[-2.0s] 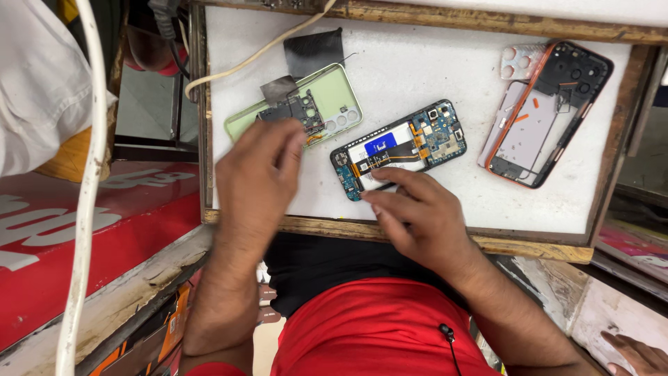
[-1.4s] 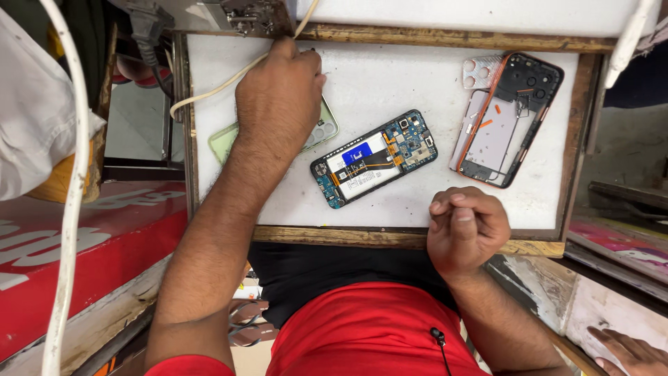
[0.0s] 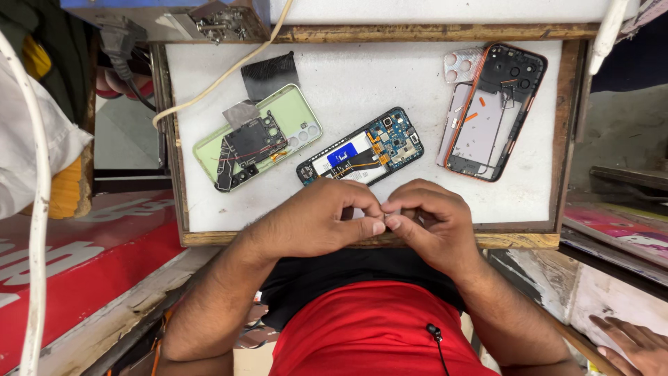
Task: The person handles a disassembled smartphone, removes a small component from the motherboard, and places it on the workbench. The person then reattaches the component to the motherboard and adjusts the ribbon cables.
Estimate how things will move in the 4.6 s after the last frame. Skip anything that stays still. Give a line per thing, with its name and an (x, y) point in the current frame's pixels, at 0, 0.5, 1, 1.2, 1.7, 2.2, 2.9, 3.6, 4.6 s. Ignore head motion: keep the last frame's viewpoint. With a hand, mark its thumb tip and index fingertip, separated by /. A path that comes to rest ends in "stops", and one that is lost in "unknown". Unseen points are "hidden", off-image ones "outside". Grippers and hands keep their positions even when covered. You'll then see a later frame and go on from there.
thin black antenna cable: (384, 214) (381, 222) (359, 209) (368, 210) (374, 218) (386, 207) (380, 170) (377, 171) (371, 175)
left hand: (383, 233)/(381, 225) (375, 233)/(372, 219) (307, 222)/(297, 213) (359, 234)/(350, 216) (365, 235)/(359, 223) (377, 218)/(374, 208) (374, 194)/(368, 187) (372, 193)/(368, 184) (364, 197)/(363, 182)
right hand: (389, 220)/(386, 206) (394, 224)/(397, 221) (416, 198)/(413, 199) (414, 197)/(408, 199) (409, 210)/(406, 210) (416, 198)/(409, 202) (401, 168)/(402, 155) (400, 166)/(406, 156) (402, 166)/(408, 157)

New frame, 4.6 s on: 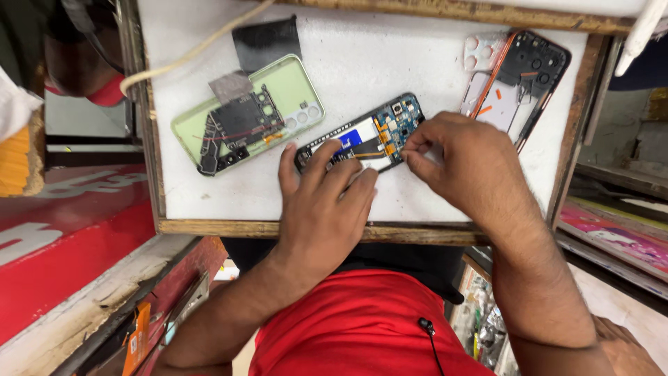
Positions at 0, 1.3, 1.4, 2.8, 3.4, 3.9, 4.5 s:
opened smartphone with exposed motherboard: (361, 143) (362, 139) (362, 139) (369, 136) stops
thin black antenna cable: (382, 170) (363, 173) stops
left hand: (368, 191)/(368, 174) (314, 186)/(307, 170) (316, 183)/(309, 170) (308, 184)/(314, 166) stops
right hand: (409, 156)/(415, 146) (348, 223)/(345, 186) (348, 223)/(343, 189) (343, 222)/(334, 188) stops

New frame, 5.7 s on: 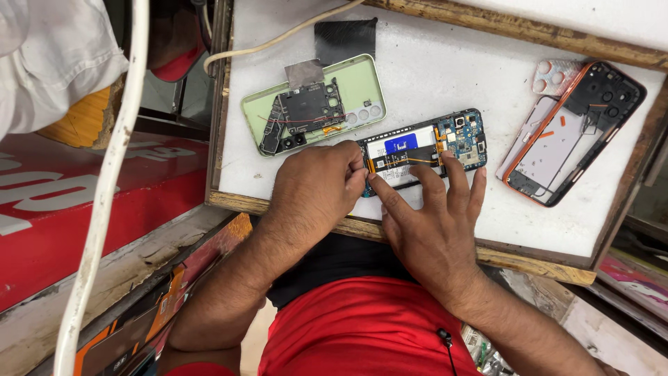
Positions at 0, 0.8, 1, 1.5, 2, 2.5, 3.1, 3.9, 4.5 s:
left hand: (364, 174)/(351, 173) (363, 174)/(350, 172) (363, 172)/(351, 170) (370, 170)/(350, 167) (365, 175)/(353, 165) (368, 177)/(353, 166) (340, 142)/(332, 125) (346, 123)/(344, 107) (390, 173)/(396, 135)
right hand: (389, 210)/(374, 182) (386, 213)/(372, 181) (386, 212)/(372, 181) (386, 216)/(378, 181) (390, 213)/(387, 180) (399, 211)/(400, 182) (443, 212)/(453, 179) (446, 208)/(453, 184) (456, 211)/(459, 194)

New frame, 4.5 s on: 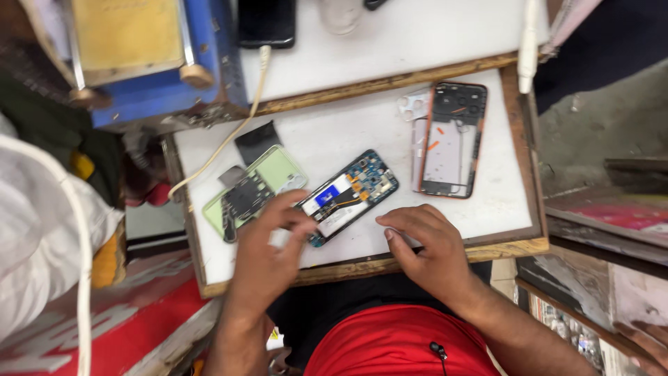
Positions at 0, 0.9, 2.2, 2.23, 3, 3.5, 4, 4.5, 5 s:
thin red antenna cable: hidden (355, 233) (363, 211) stops
left hand: (312, 224)/(304, 194) (299, 236)/(288, 214) (358, 222)/(353, 222) (358, 223)/(353, 222) (358, 223)/(352, 223) (360, 224)/(353, 216) stops
right hand: (388, 231)/(381, 218) (391, 211)/(388, 211) (385, 198)/(390, 191) (384, 198)/(390, 191) (384, 197)/(389, 188) (384, 198)/(393, 192) (388, 228)/(378, 203) (385, 224)/(376, 204) (385, 227)/(373, 205)

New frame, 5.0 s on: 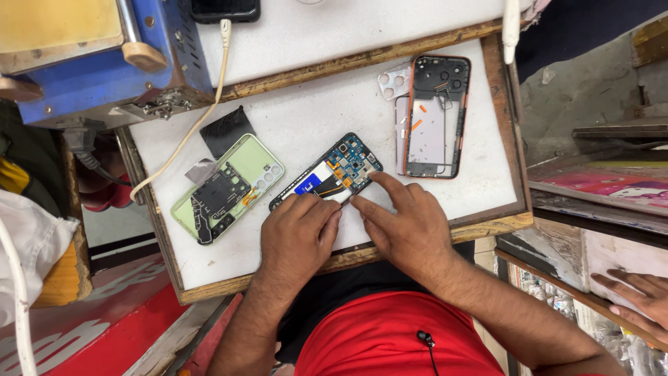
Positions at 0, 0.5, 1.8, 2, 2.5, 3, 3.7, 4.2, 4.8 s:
thin red antenna cable: (343, 204) (345, 204) (328, 221) (326, 220) (334, 212) (332, 211) (328, 214) (327, 216) (325, 219)
left hand: (338, 215)/(335, 206) (336, 213)/(334, 208) (292, 235)/(281, 224) (301, 238)/(287, 226) (310, 236)/(295, 222) (304, 233)/(297, 225) (300, 230)/(294, 223) (300, 229)/(293, 222) (297, 234)/(291, 226)
right hand: (368, 218)/(354, 196) (373, 217)/(361, 191) (353, 237)/(336, 216) (350, 238)/(332, 218) (341, 247)/(321, 222) (335, 254)/(317, 227) (331, 255)/(311, 230) (332, 256)/(314, 231) (342, 254)/(318, 229)

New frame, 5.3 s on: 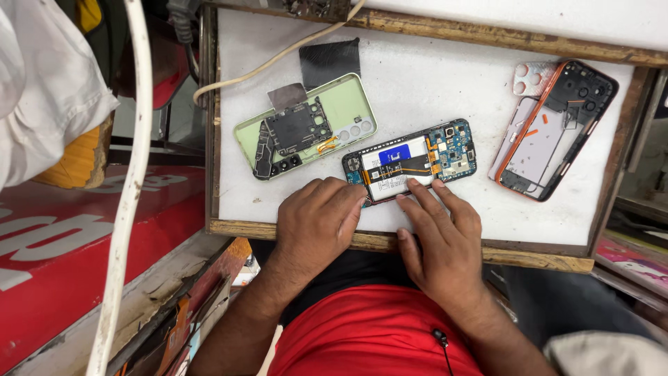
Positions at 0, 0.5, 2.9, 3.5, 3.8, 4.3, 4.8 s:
opened smartphone with exposed motherboard: (409, 162) (413, 158) (451, 142) (400, 162) (396, 163) (398, 156) (400, 155)
thin red antenna cable: (394, 197) (405, 190) hidden (394, 191) (391, 192) (393, 187) (395, 185)
right hand: (403, 228)/(402, 197) (443, 221)/(438, 191) (491, 260)/(501, 230) (381, 236)/(368, 203) (377, 236)/(362, 203) (376, 230)/(365, 195) (375, 228)/(363, 193)

